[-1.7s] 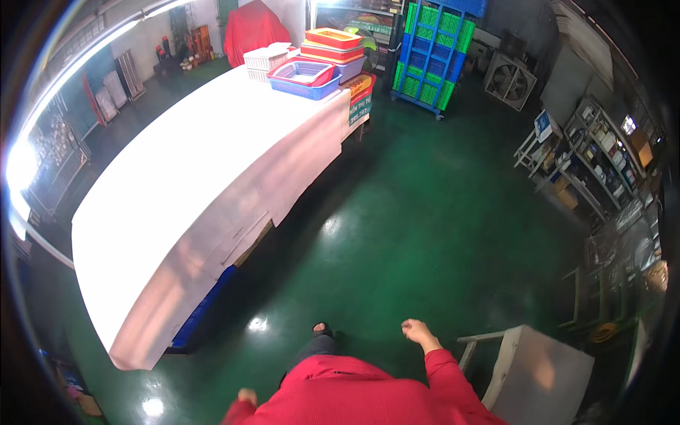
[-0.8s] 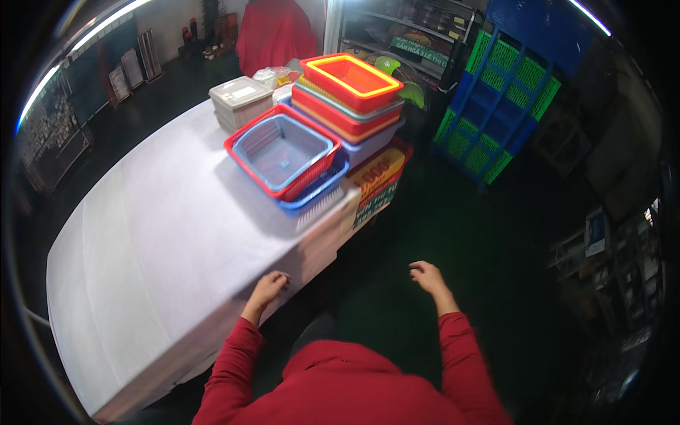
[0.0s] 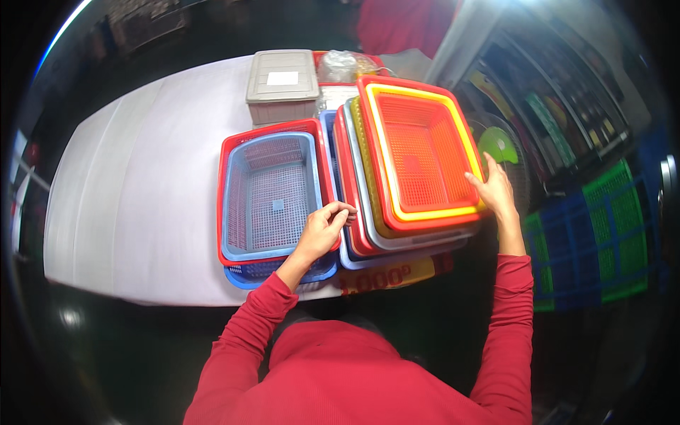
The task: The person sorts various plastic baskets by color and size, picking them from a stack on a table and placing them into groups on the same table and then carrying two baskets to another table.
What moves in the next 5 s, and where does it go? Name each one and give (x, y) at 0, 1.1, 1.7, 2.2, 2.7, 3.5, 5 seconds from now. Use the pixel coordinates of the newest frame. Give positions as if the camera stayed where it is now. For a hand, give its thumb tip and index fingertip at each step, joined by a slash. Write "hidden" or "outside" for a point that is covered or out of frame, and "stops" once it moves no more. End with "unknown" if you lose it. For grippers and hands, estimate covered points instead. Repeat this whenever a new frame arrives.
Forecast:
nested red and yellow baskets: (421, 152) (423, 149) (427, 154) (444, 131) (347, 121) (136, 257) (254, 195)
blue mesh basket: (272, 195) (272, 195) (272, 195) (272, 195) (272, 195) (296, 207) (416, 170)
yellow perforated basket: (367, 170) (367, 170) (374, 165) (381, 139) (222, 191) hidden (153, 287)
left hand: (347, 212)/(355, 212) (357, 145)/(355, 139) (353, 94)/(361, 97) (372, 69)/(369, 55) (234, 84)/(239, 73) (146, 268)/(150, 258) (166, 161)/(172, 152)
right hand: (471, 175)/(489, 153) (469, 156)/(473, 141) (467, 168)/(473, 152) (496, 149)/(503, 131) (444, 109)/(444, 89) (299, 269)/(296, 258) (452, 300)/(441, 286)

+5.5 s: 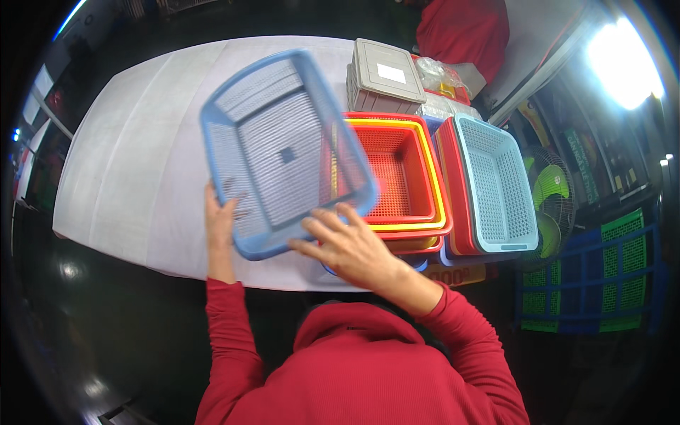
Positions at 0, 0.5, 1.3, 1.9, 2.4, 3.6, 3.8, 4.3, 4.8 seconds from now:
nested red and yellow baskets: (395, 175) (376, 178) (373, 178) (373, 159) (227, 180) (230, 186) (233, 186) (235, 179) (236, 180)
blue mesh basket: (287, 154) (224, 207) (241, 195) (239, 198) (239, 198) (266, 243) (267, 241) (266, 237) (271, 241)
left hand: (233, 199)/(218, 177) (185, 237)/(174, 217) (207, 226)/(190, 210) (362, 246)/(332, 206) (191, 245)/(190, 237) (194, 231)/(204, 220) (188, 228)/(203, 216) (200, 231)/(206, 221) (207, 231)/(210, 221)
right hand: (323, 248)/(303, 237) (382, 251)/(377, 215) (395, 228)/(385, 218) (411, 198)/(412, 176) (273, 219)/(261, 217) (280, 182)/(289, 163) (275, 177)/(287, 160) (280, 181)/(288, 164) (288, 180)/(292, 168)

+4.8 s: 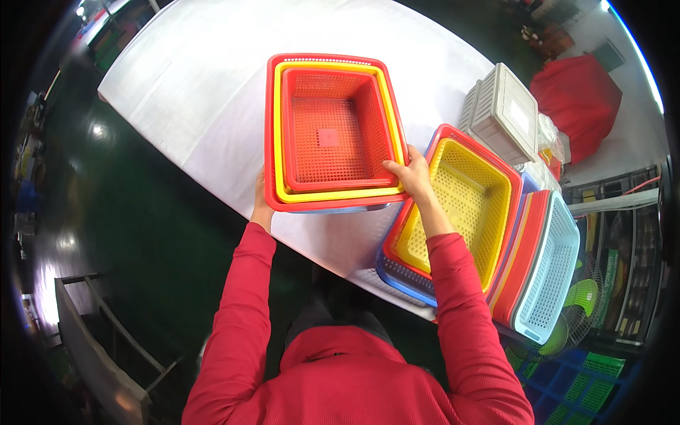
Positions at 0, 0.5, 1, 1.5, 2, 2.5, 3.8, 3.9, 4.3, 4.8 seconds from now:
nested red and yellow baskets: (335, 132) (337, 136) (468, 152) (492, 212) (493, 221) stops
blue mesh basket: (338, 210) (330, 212) (419, 234) (443, 270) stops
light teal perforated basket: (548, 268) (548, 268) (548, 268) (548, 268) (553, 275) (568, 277) (291, 69) (281, 99) (294, 130) (288, 131)
light teal perforated basket: hidden hidden hidden hidden (529, 262) (542, 281) (325, 108) (308, 132) (331, 176) hidden
large red mesh basket: (527, 258) (527, 258) (527, 258) (527, 258) (527, 258) (527, 258) (537, 272) stops
left hand: (273, 163)/(282, 155) (271, 165)/(278, 155) (369, 139)/(377, 119) (398, 180)/(404, 164) (462, 272)/(478, 273) (539, 286)/(534, 278) (262, 114)/(257, 112) (259, 137)/(254, 136) (288, 187)/(258, 185) (490, 317)/(503, 280)
right hand: (388, 162)/(396, 151) (386, 167)/(400, 153) (504, 215)/(512, 201) (509, 252)/(528, 246) (519, 290)/(519, 297) (554, 299)/(554, 287) (499, 322)/(507, 317) (501, 323)/(511, 318) (503, 326)/(514, 319) (498, 321)/(504, 311)

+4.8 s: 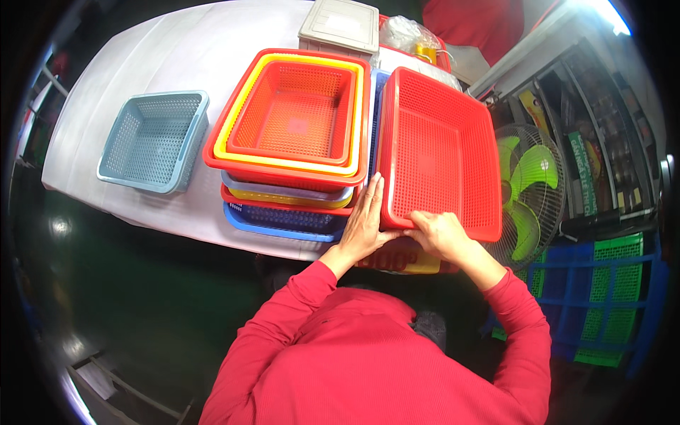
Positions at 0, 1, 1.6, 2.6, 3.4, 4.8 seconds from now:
large red mesh basket: (441, 156) (284, 111) (167, 341) (126, 242) (128, 219) (40, 222)
large red mesh basket: (387, 159) (218, 226) (190, 315) (128, 246) (137, 222) (110, 250)
left hand: (400, 233)/(380, 179) (199, 262)/(189, 204) (202, 373)/(197, 367) (135, 300)/(127, 288) (130, 282)/(131, 274) (109, 265)/(105, 259)
right hand: (410, 234)/(413, 219) (405, 277)/(390, 277) (119, 287)/(104, 280) (133, 199)/(130, 190) (150, 298)/(150, 281) (63, 206)/(67, 193)

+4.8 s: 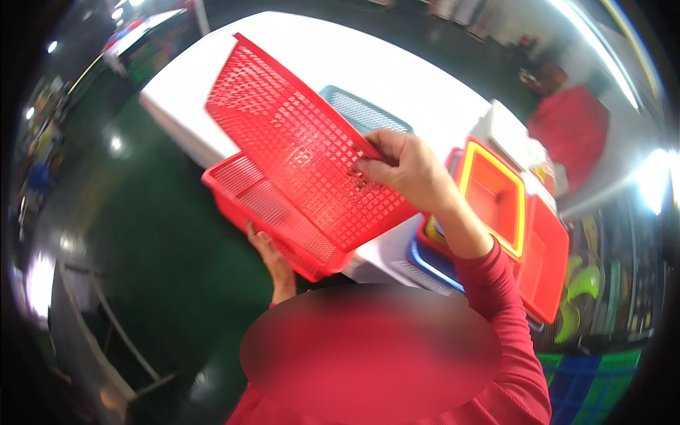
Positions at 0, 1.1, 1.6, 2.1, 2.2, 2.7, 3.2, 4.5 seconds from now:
light teal perforated basket: (367, 112) (367, 112) (347, 131) (352, 106) (335, 91) (233, 193) (198, 243) (153, 395)
large red mesh basket: (308, 149) (545, 248) (539, 248) stops
large red mesh basket: (271, 218) (288, 211) (274, 241) (269, 217) (276, 204) (196, 229) (209, 290) (138, 366)
left hand: (266, 232)/(250, 222) (264, 246)/(237, 230) (254, 289)/(219, 271) (250, 262)/(221, 245) (259, 248)/(230, 232) (233, 247)/(208, 236) (219, 289)/(193, 294) (200, 406)/(202, 413)
right hand: (362, 163)/(358, 153) (523, 242)/(530, 241) (342, 184)/(351, 178) (364, 138)/(372, 135) (346, 142)/(353, 135) (234, 255)/(236, 241) (252, 189)/(246, 185) (183, 289)/(185, 289)

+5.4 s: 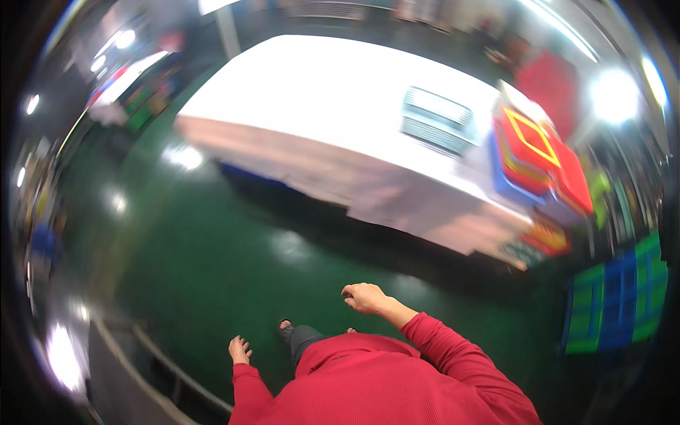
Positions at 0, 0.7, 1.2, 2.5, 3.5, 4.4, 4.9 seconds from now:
nested red and yellow baskets: (529, 140) (529, 140) (529, 140) (538, 116) (584, 77) (535, 136) (540, 137)
blue mesh basket: (528, 161) (528, 161) (528, 161) (550, 135) (585, 138) (522, 162) (524, 153)
yellow perforated basket: (507, 198) (507, 198) (507, 198) (514, 177) (512, 157) (423, 86) (414, 83)
left hand: (236, 336)/(237, 335) (429, 173)/(431, 175) (508, 136)/(510, 137) (505, 160)/(500, 149) (511, 139)/(503, 138) (410, 79)/(405, 80) (407, 85)/(402, 83)
right hand: (346, 302)/(345, 295) (473, 211)/(473, 209) (533, 153)/(533, 148) (558, 129)/(553, 106) (609, 102)/(601, 89) (536, 161)/(533, 144) (543, 159)/(537, 148)

